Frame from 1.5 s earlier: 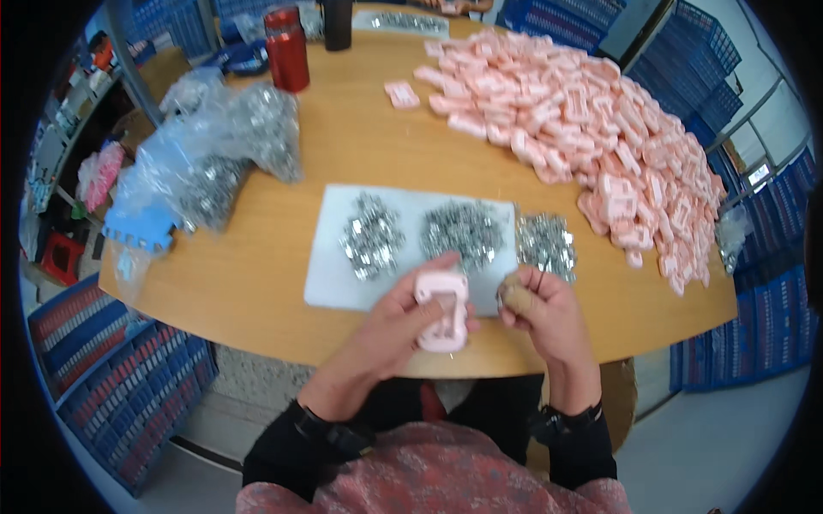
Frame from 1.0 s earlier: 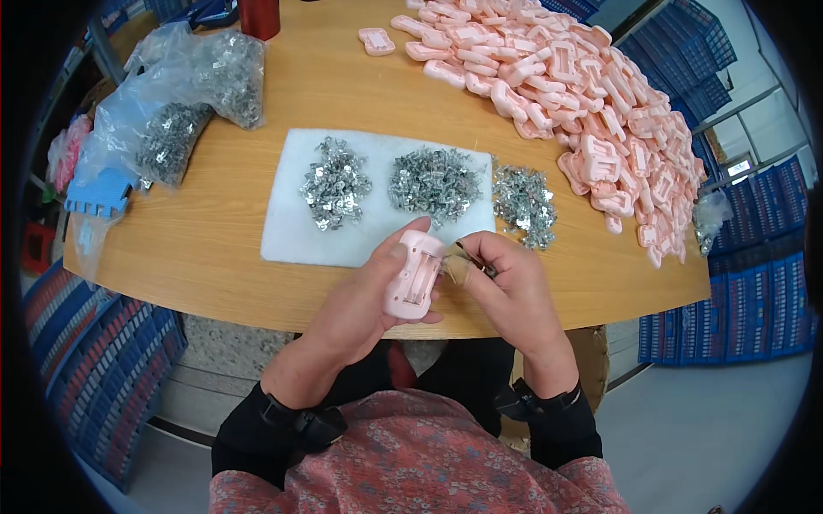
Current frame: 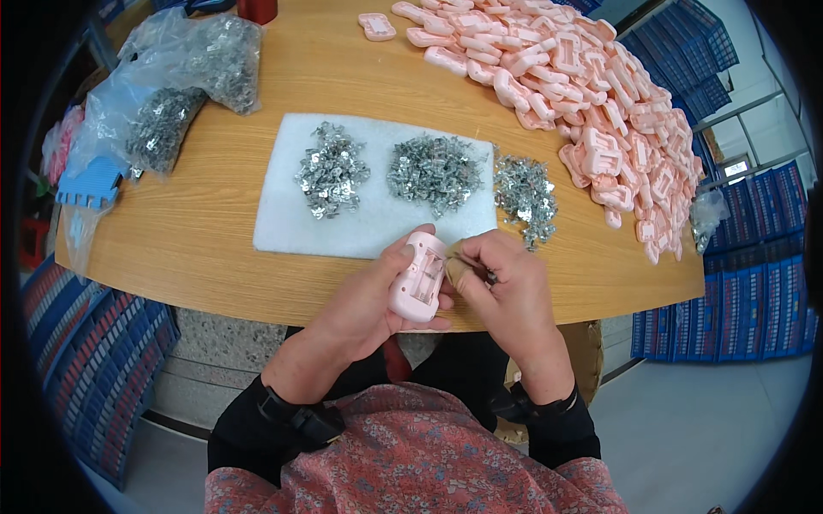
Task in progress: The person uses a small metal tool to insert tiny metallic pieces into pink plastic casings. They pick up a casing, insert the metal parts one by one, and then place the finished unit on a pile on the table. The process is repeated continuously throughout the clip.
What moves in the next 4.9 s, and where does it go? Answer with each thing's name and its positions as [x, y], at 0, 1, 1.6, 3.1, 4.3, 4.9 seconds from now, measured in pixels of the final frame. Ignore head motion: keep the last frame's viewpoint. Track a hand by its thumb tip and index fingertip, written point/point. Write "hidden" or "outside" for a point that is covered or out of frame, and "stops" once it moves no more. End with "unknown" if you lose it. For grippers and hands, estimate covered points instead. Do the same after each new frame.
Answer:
pink plastic casing: [419, 276] [406, 267] [406, 265] [413, 287] [419, 308] [359, 288]
thin metal hand tool: [473, 266] [460, 267] [484, 260] [452, 261] [487, 257] [467, 259]
tiny metal contact piece: [446, 256] [442, 266] [444, 267] [422, 256] hidden hidden
left hand: [410, 248]/[433, 236] [430, 260]/[425, 224] [435, 266]/[426, 221] [407, 240]/[439, 241] [415, 285]/[432, 255] [391, 261]/[420, 258]
right hand: [464, 267]/[464, 253] [462, 277]/[464, 260] [457, 278]/[456, 269] [441, 270]/[443, 253] [449, 271]/[442, 265] [424, 275]/[424, 257]

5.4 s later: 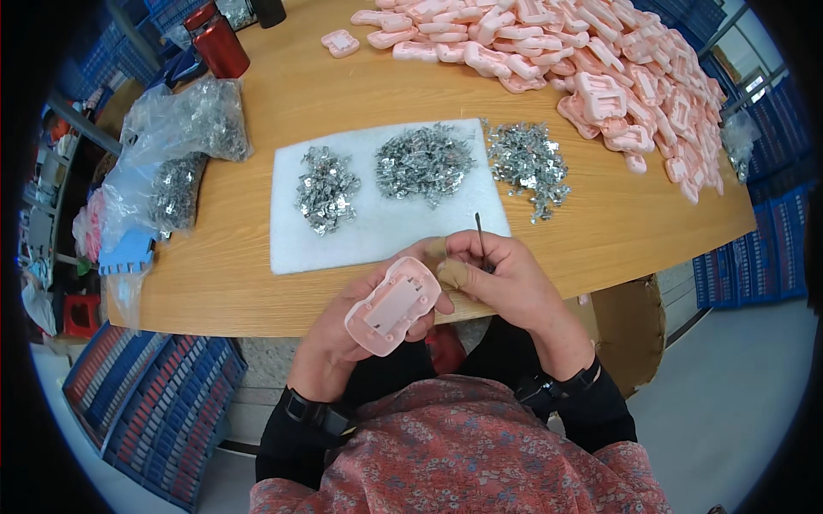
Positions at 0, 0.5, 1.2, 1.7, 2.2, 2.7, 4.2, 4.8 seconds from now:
pink plastic casing: [392, 306] [452, 322] [474, 335] [605, 335] hidden hidden hidden hidden
pink plastic casing: [414, 51] [414, 51] [414, 51] [414, 51] [416, 53] [401, 72] [456, 275] [460, 261]
thin metal hand tool: [482, 243] [556, 300] [589, 337] [650, 346] hidden hidden [535, 252] [530, 265]
tiny metal contact piece: hidden hidden hidden hidden hidden hidden [513, 248] [491, 257]
left hand: [395, 278]/[436, 250] [503, 316]/[526, 293] [554, 338]/[566, 350] [540, 248]/[540, 239] [399, 62]/[404, 62] [397, 84]/[390, 58] [470, 253]/[489, 239] [486, 261]/[484, 220]
right hand: [444, 270]/[434, 251] [517, 317]/[504, 311] [567, 349]/[544, 347] [639, 340]/[633, 341] [631, 305]/[627, 304] [635, 276]/[634, 269] [529, 260]/[529, 242] [511, 270]/[510, 253]

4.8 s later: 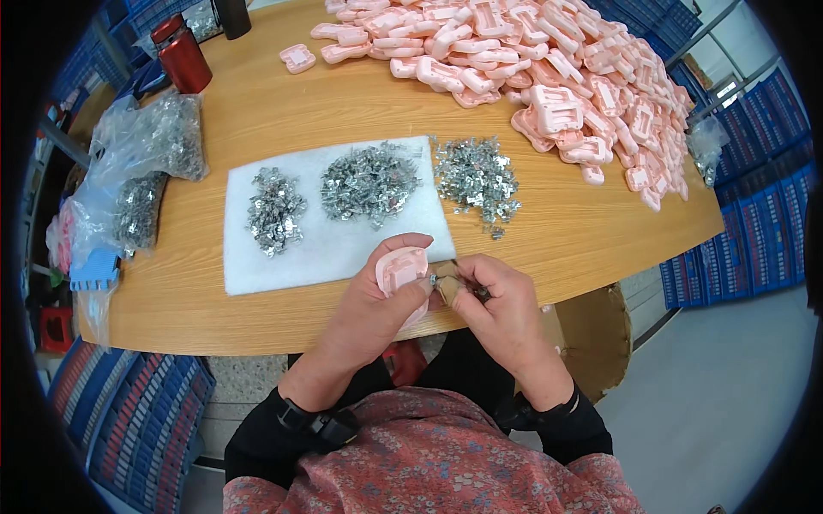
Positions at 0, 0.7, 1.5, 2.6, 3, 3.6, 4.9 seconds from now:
pink plastic casing: [403, 283] [403, 276] [435, 276] [400, 281] [406, 283] [408, 283] [356, 283]
thin metal hand tool: [473, 285] [517, 278] [512, 271] [447, 259] [420, 263] [456, 262] [422, 296]
tiny metal contact piece: [433, 279] [474, 278] [470, 286] [406, 256] [405, 259] [413, 263] hidden
left hand: [427, 283]/[426, 241] [379, 247]/[416, 234] [409, 255]/[421, 233] [382, 246]/[419, 246] [388, 251]/[417, 250] [391, 250]/[426, 250] [365, 246]/[398, 244]
right hand: [454, 291]/[453, 274] [485, 284]/[479, 278] [481, 288]/[473, 282] [434, 265]/[430, 252] [433, 269]/[430, 254] [429, 269]/[430, 246] [408, 302]/[394, 272]

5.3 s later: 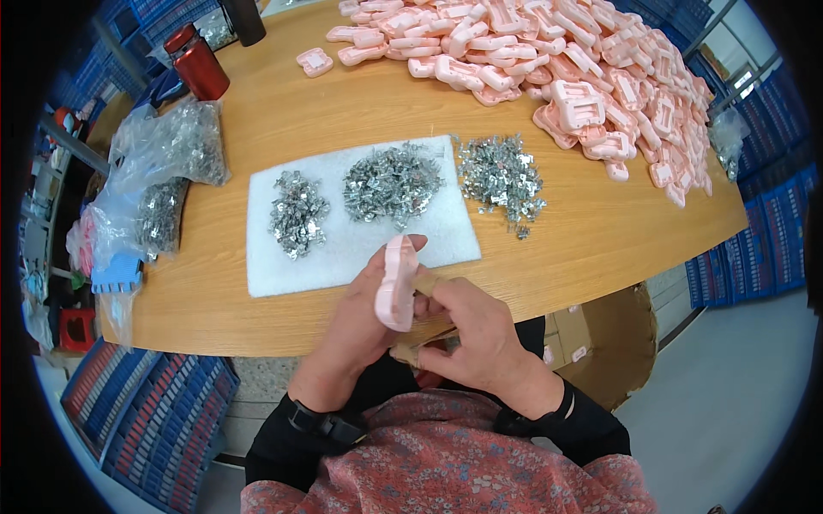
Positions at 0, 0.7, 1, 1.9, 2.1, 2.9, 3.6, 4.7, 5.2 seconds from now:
pink plastic casing: [396, 283] [361, 330] [309, 325] [322, 285] [339, 293] [364, 300] [364, 298] [374, 313] [391, 325]
thin metal hand tool: [437, 338] [405, 262] [331, 233] [396, 245] [401, 250] [368, 280] [391, 271] [419, 255] [428, 258]
tiny metal contact piece: hidden hidden [323, 238] [360, 270] [360, 266] [351, 279] [361, 273] [385, 281] hidden
left hand: [400, 258]/[420, 245] [358, 319]/[379, 267] [304, 310]/[325, 273] [334, 272]/[332, 234] [309, 259]/[350, 238] [337, 265]/[378, 253] [333, 261]/[379, 251] [344, 272]/[387, 264] [384, 305]/[378, 265]
right hand: [418, 341]/[419, 299] [387, 281]/[382, 262] [341, 235]/[333, 223] [376, 274]/[377, 265] [381, 273]/[376, 258] [379, 283]/[370, 272] [387, 279]/[379, 265] [386, 279]/[384, 273] [390, 288]/[391, 285]

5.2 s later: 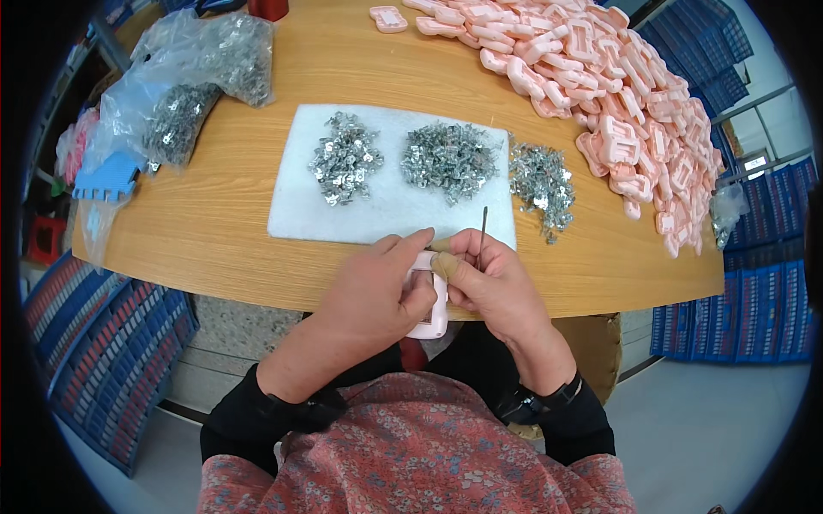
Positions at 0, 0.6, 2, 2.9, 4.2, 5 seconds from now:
pink plastic casing: [427, 296] [370, 265] [383, 285] [393, 275] [392, 255] [413, 234]
thin metal hand tool: [482, 238] [439, 284] [464, 248] [501, 272] [505, 208] [511, 221]
tiny metal contact piece: hidden hidden hidden hidden [467, 214] [458, 232]
left hand: [426, 274]/[426, 233] [382, 233]/[414, 228] [381, 245]/[422, 233] [403, 246]/[420, 213] [414, 248]/[406, 204] [454, 237]/[424, 170]
right hand: [439, 258]/[435, 256] [421, 285]/[410, 244] [428, 264]/[433, 264] [449, 292]/[457, 267] [472, 222]/[472, 211] [469, 238]/[462, 228]

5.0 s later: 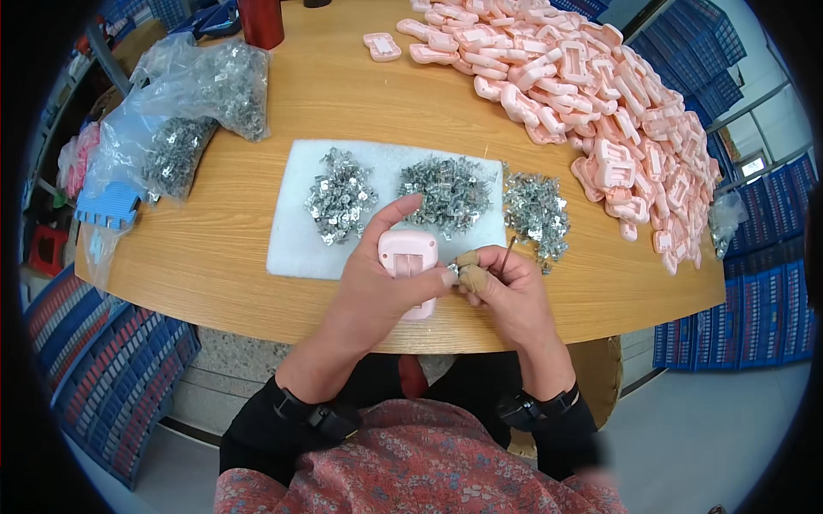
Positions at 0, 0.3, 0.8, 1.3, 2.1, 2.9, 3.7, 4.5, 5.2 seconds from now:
pink plastic casing: [409, 272] [411, 276] [424, 291] [425, 299] [429, 309] [401, 306] [403, 327] [464, 353] [495, 343]
thin metal hand tool: [505, 257] [499, 251] [506, 261] [471, 280] [482, 266] [504, 272] [503, 277] [536, 318] [546, 339]
tiny metal contact piece: [453, 269] [452, 276] [463, 266] [439, 273] [442, 282] hidden hidden hidden hidden
left hand: [448, 276]/[419, 208] [446, 286]/[422, 212] [417, 253]/[430, 224] [418, 252]/[436, 232] [420, 261]/[444, 252] [413, 281]/[438, 261] [412, 304]/[449, 280] [481, 323]/[500, 319] [500, 334]/[506, 321]
right hand: [464, 275]/[457, 264] [464, 278]/[455, 272] [472, 272]/[469, 262] [457, 286]/[461, 268] [452, 280]/[449, 270] [459, 287]/[454, 268] [493, 287]/[483, 287] [515, 340]/[502, 327] [548, 354]/[554, 341]

